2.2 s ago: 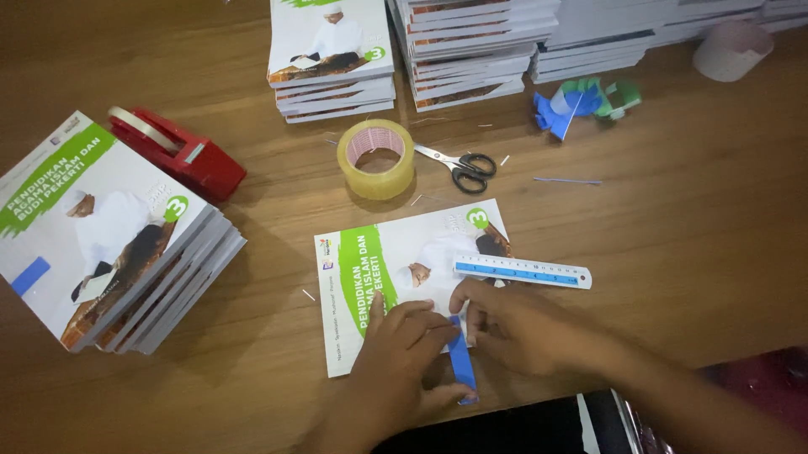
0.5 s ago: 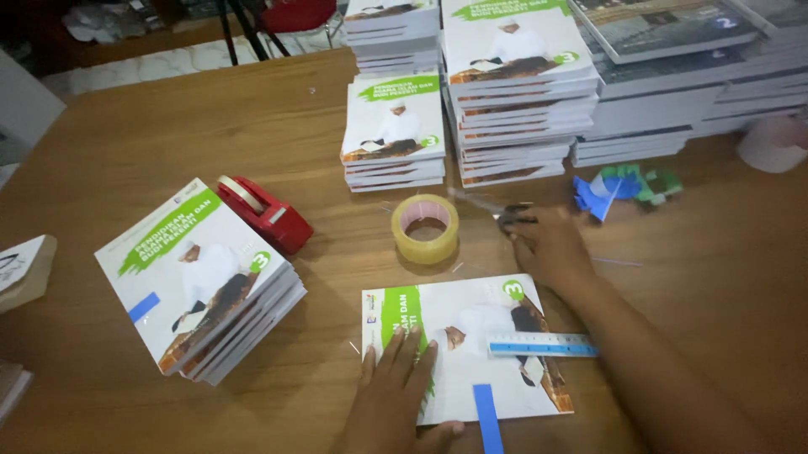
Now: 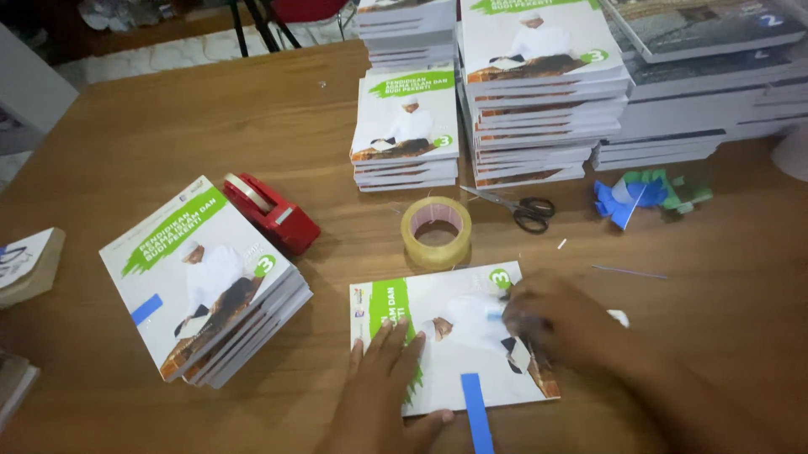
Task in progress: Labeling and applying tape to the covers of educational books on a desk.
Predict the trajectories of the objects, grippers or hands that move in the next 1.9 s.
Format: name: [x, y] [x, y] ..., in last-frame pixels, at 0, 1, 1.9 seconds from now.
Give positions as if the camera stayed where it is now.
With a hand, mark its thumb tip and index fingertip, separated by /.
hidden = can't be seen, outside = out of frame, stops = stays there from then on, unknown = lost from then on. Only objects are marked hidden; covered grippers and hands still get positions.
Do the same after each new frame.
roll of clear packing tape: [436, 232] [465, 305] outside
blue and white ruler: [555, 314] [604, 272] [604, 272]
left hand: [450, 421]/[423, 338] [447, 368]/[426, 300] outside
right hand: [511, 329]/[510, 326] [471, 368]/[466, 337] outside

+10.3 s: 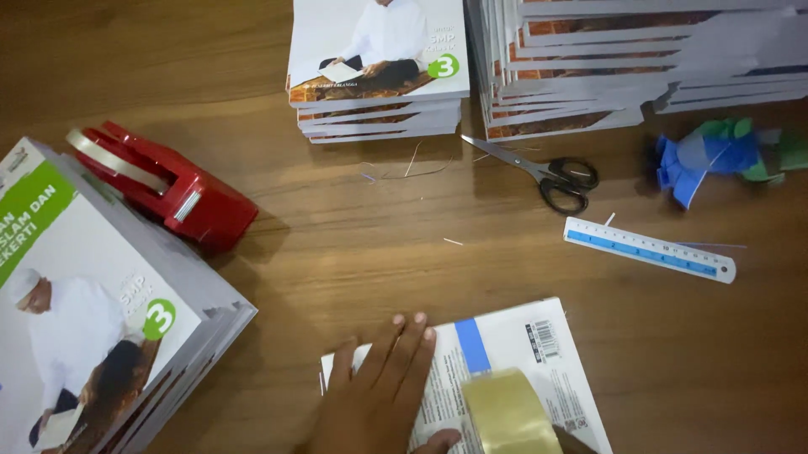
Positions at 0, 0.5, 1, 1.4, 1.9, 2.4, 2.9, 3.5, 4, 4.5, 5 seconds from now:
green and white textbook with blue label: [461, 397] [471, 391] [476, 399] [444, 374] [482, 363] [482, 345] stops
roll of clear packing tape: hidden hidden hidden [431, 350] [456, 412] [460, 396] [476, 418] [476, 453] [457, 368] [458, 363] [458, 375]
black-handled scissors: [540, 174] [540, 174] [540, 174] [540, 174] [540, 174] [540, 174] [540, 174] [538, 180] [551, 218] [546, 255] [509, 261]
left hand: [458, 434]/[429, 336] [451, 433]/[487, 343] [451, 438]/[465, 323] outside/[365, 381] outside outside outside/[483, 428] outside/[467, 389] [467, 441]/[458, 318] [457, 450]/[451, 299] outside/[453, 300]

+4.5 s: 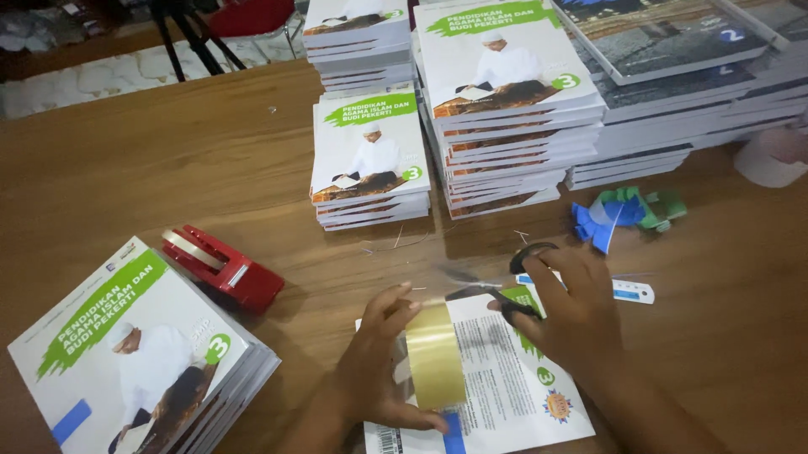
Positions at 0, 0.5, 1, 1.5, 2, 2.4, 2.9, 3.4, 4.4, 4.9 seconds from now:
roll of clear packing tape: [433, 356] [433, 361] [430, 360] [434, 344] [434, 345] [434, 342] [433, 342] [434, 343] [429, 337] [420, 331]
black-handled scissors: [497, 286] [472, 294] [580, 315] [558, 424] [508, 410] [502, 410] [502, 412] [504, 413] [500, 408] [546, 336]
left hand: [443, 431]/[422, 307] [442, 435]/[422, 305] [439, 427]/[414, 313] [447, 401]/[417, 296] [442, 405]/[414, 295] [441, 401]/[412, 293] [442, 400]/[412, 294] [443, 405]/[412, 293] [438, 399]/[408, 289] [422, 369]/[403, 285]
right hand: [505, 306]/[522, 263] [508, 291]/[499, 273] [585, 358]/[579, 301] outside/[591, 411] outside/[543, 392] outside/[537, 392] [558, 427]/[537, 392] [562, 433]/[544, 395] [559, 415]/[535, 390] [591, 377]/[555, 318]

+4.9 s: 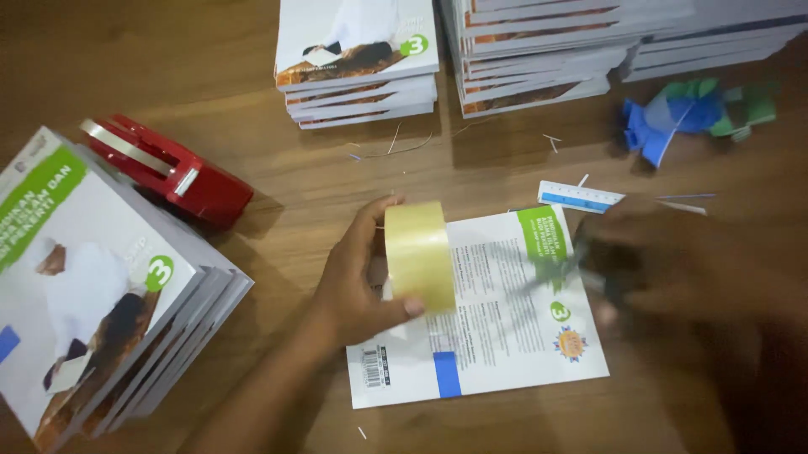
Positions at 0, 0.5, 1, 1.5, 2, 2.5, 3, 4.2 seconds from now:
green and white textbook with blue label: [472, 305] [472, 305] [472, 305] [472, 305] [472, 305] [472, 305] [472, 305] [488, 352]
roll of clear packing tape: [419, 259] [457, 159] stops
black-handled scissors: [571, 269] [605, 158] [584, 192] stops
left hand: [419, 304]/[401, 201] [483, 206]/[433, 89] [457, 213]/[403, 114] [390, 318]/[367, 259] [324, 274]/[308, 268] [380, 310]/[389, 294] [379, 229]/[367, 188] [423, 440]/[401, 365]
right hand: [617, 318]/[585, 248] [629, 202]/[637, 168] [623, 215]/[621, 199] [431, 363]/[475, 329] [423, 362]/[466, 318] [463, 298]/[477, 291] [472, 319]/[491, 237] [587, 288]/[606, 237]

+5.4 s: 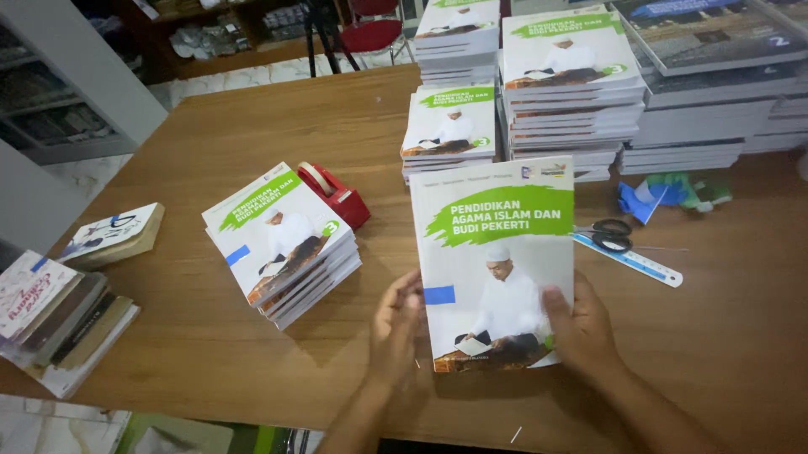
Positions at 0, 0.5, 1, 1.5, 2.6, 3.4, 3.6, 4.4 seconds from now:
green and white textbook with blue label: [495, 265] [488, 277] [475, 302] [485, 320] [274, 218] [284, 230] [287, 232] [278, 202]
red tape dispenser: [336, 197] [336, 197] [336, 197] [336, 197] [336, 197] [346, 185] [383, 185] [372, 176]
stack of green and white textbooks: [282, 245] [282, 245] [282, 245] [282, 245] [282, 245] [287, 240] [289, 240] [281, 218]
left hand: [414, 302]/[419, 274] [437, 318]/[430, 311] [453, 316]/[446, 298] [450, 325]/[444, 298] [227, 258]/[225, 251] [304, 301]/[280, 283] [300, 306]/[285, 287] [285, 283]/[268, 276]
right hand: [550, 292]/[545, 276] [551, 297]/[544, 273] [519, 325]/[494, 339] [512, 398]/[499, 400] [310, 195]/[310, 184] [355, 220]/[362, 192] [388, 220]/[408, 177] [324, 250]/[309, 222]

